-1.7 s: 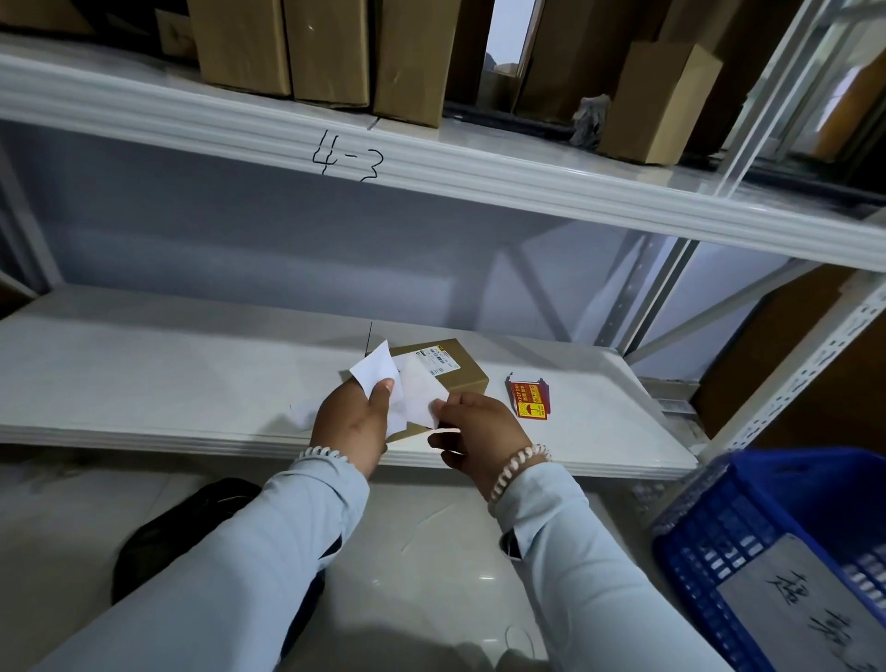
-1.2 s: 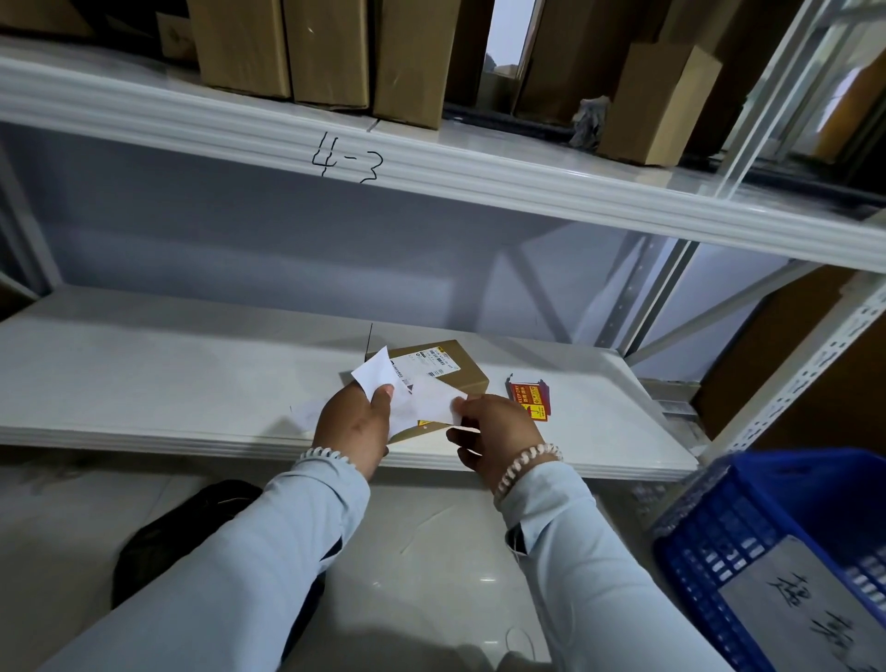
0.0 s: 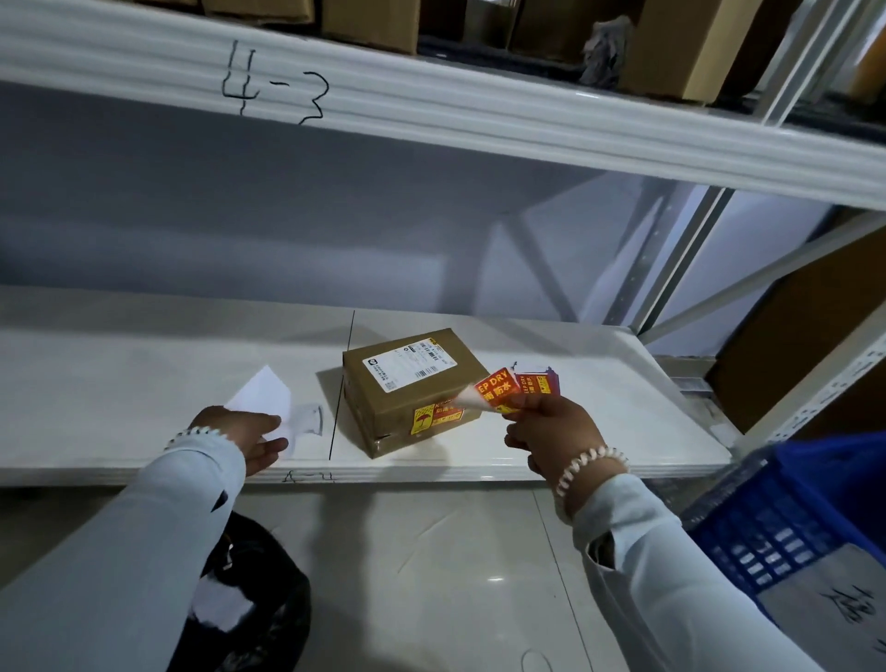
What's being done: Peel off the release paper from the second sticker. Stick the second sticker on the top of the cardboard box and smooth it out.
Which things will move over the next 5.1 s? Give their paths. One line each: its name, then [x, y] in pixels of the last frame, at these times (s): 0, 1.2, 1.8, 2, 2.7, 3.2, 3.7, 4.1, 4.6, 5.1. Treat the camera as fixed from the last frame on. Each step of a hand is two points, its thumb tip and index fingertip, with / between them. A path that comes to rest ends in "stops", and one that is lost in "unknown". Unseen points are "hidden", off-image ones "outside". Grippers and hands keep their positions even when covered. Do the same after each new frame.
brown cardboard box with white shipping label: [414, 389] [399, 373] [421, 396] [430, 397] [443, 392] [361, 380] [378, 388] [418, 417] [330, 421] [378, 399]
red and yellow keep-dry sticker: [491, 392] [450, 360] [461, 366] [458, 368] [487, 354] [574, 285] [628, 342] [600, 303] [425, 408] [407, 415]
curled white release paper: [260, 399] hidden [304, 402] [304, 402] hidden hidden hidden hidden hidden hidden
left hand: [274, 428]/[250, 420] [344, 363]/[326, 350] [375, 364]/[380, 396] [376, 356]/[384, 396] [418, 377]/[409, 394] [403, 360]/[388, 371] [397, 374]/[388, 382] [341, 367]/[342, 398] [296, 354]/[316, 413] [316, 353]/[357, 418]
right hand: [516, 425]/[505, 406] [459, 374]/[461, 377] [472, 375]/[473, 380] [468, 378]/[471, 384] [499, 366]/[504, 367] [489, 353]/[563, 307] [483, 375]/[574, 343] [516, 388]/[580, 316] [437, 417]/[467, 401] [402, 431]/[444, 401]

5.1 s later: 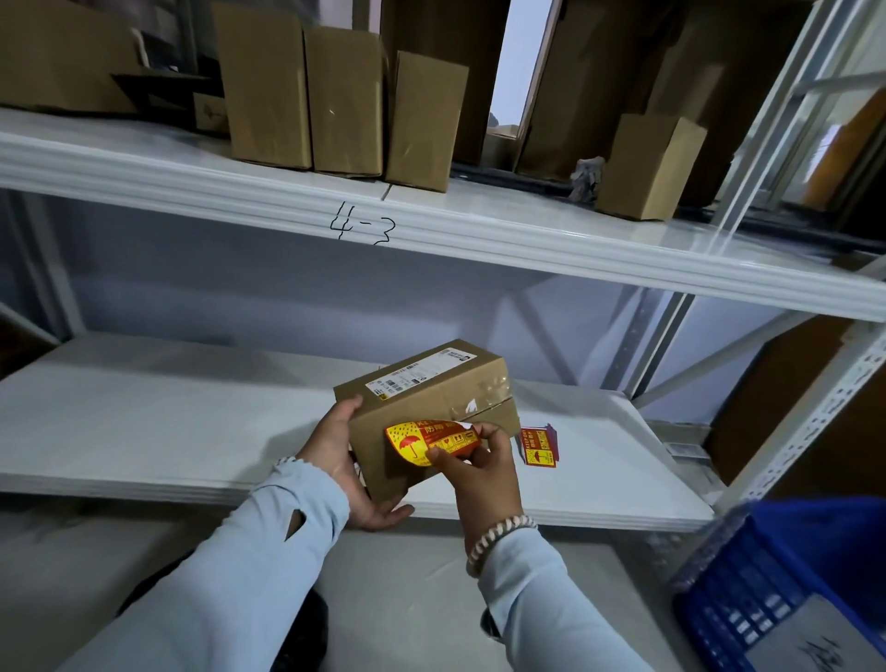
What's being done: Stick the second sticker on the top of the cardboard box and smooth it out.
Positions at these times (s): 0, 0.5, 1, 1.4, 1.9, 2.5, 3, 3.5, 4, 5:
brown cardboard box with white shipping label: [426, 413] [429, 421] [436, 421] [436, 418] [432, 420] [421, 412] [470, 425] [473, 431] [463, 436] [452, 421]
red and yellow keep-dry sticker: [432, 441] [453, 436] [466, 436] [466, 438] [461, 439] [449, 417] [483, 434] [486, 439] [482, 445] [452, 466]
left hand: [370, 393]/[392, 446] [381, 402]/[399, 459] [397, 404]/[411, 460] [405, 403]/[406, 447] [398, 403]/[410, 452] [382, 402]/[423, 443] [413, 404]/[438, 454] [419, 412]/[434, 463] [410, 416]/[439, 463] [397, 409]/[393, 432]
right hand: [428, 452]/[458, 432] [442, 440]/[481, 424] [448, 435]/[492, 428] [449, 437]/[489, 429] [434, 456]/[492, 421] [421, 434]/[505, 432] [459, 411]/[542, 418] [499, 409]/[552, 422] [540, 401]/[543, 423] [519, 427]/[516, 434]

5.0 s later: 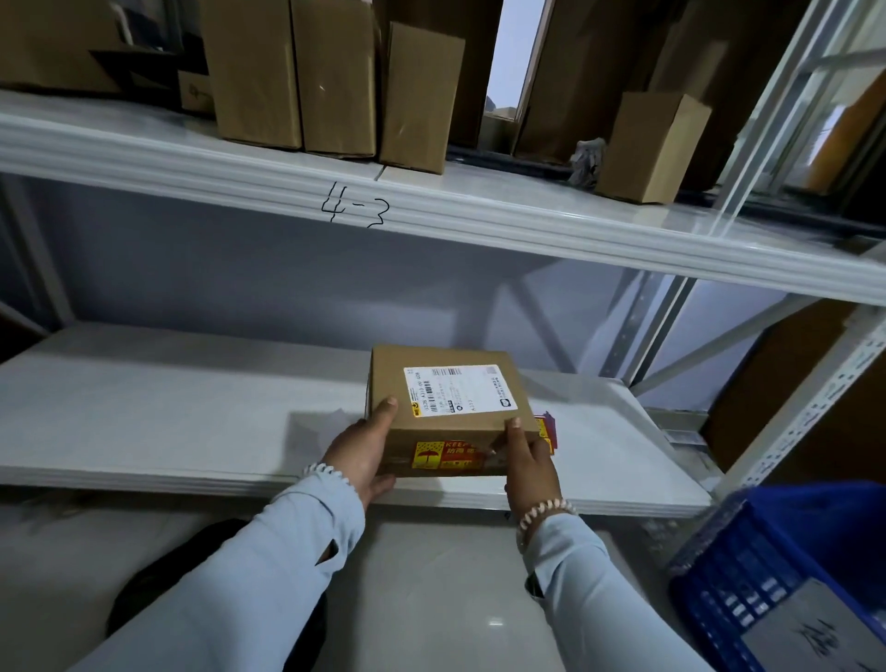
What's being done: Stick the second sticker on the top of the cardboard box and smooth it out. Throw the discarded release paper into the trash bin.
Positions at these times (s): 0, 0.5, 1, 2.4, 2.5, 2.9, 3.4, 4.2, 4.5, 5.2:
brown cardboard box with white shipping label: [450, 409] [458, 423] [453, 431] stops
curled white release paper: [336, 427] [336, 427] [336, 427] [336, 427] [324, 435] [339, 409] [278, 420] [235, 583] [234, 583] [247, 600]
left hand: [394, 397]/[389, 421] [407, 412]/[394, 435] [410, 420]/[400, 440] [278, 446]/[283, 448] [281, 448]/[282, 452] [286, 431]/[284, 452] [278, 424]/[281, 423] [239, 573]/[215, 565] [235, 557]/[225, 570] [247, 535]/[249, 548]
right hand: [518, 414]/[514, 421] [508, 426]/[514, 439] [498, 434]/[498, 446] [318, 486]/[315, 466] [320, 484]/[317, 464] [329, 453]/[342, 431] [309, 473]/[304, 456] [328, 493]/[319, 458] [329, 500]/[305, 467] [336, 485]/[319, 458]

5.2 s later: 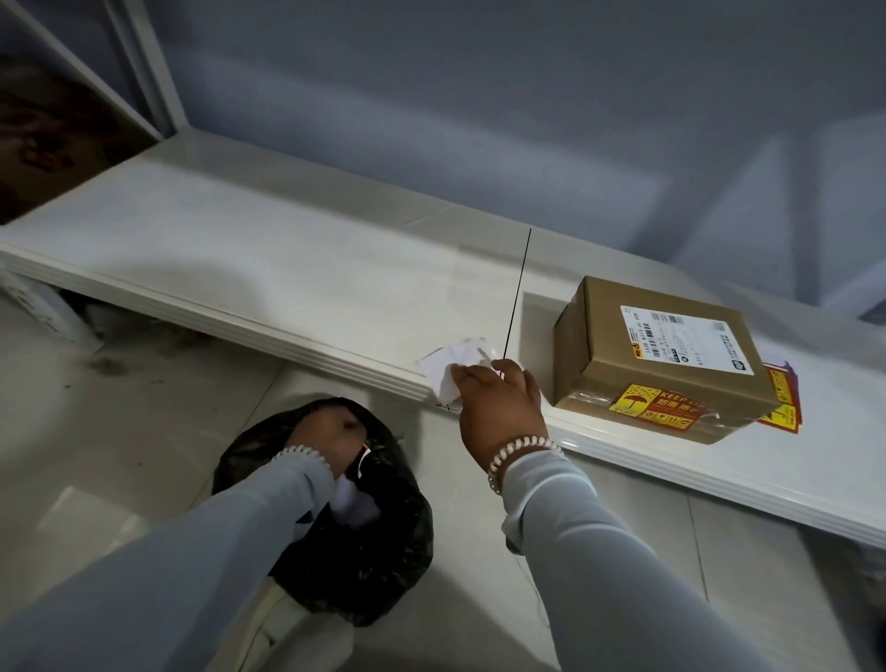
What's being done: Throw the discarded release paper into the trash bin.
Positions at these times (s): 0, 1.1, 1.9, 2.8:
flat white release paper: [454, 367] [340, 484] [358, 483] [349, 455]
left hand: [357, 427]/[358, 441] [323, 482]/[316, 466] [347, 485]/[350, 455] [353, 501]/[363, 487]
right hand: [475, 402]/[454, 359] [468, 415]/[447, 392] stops

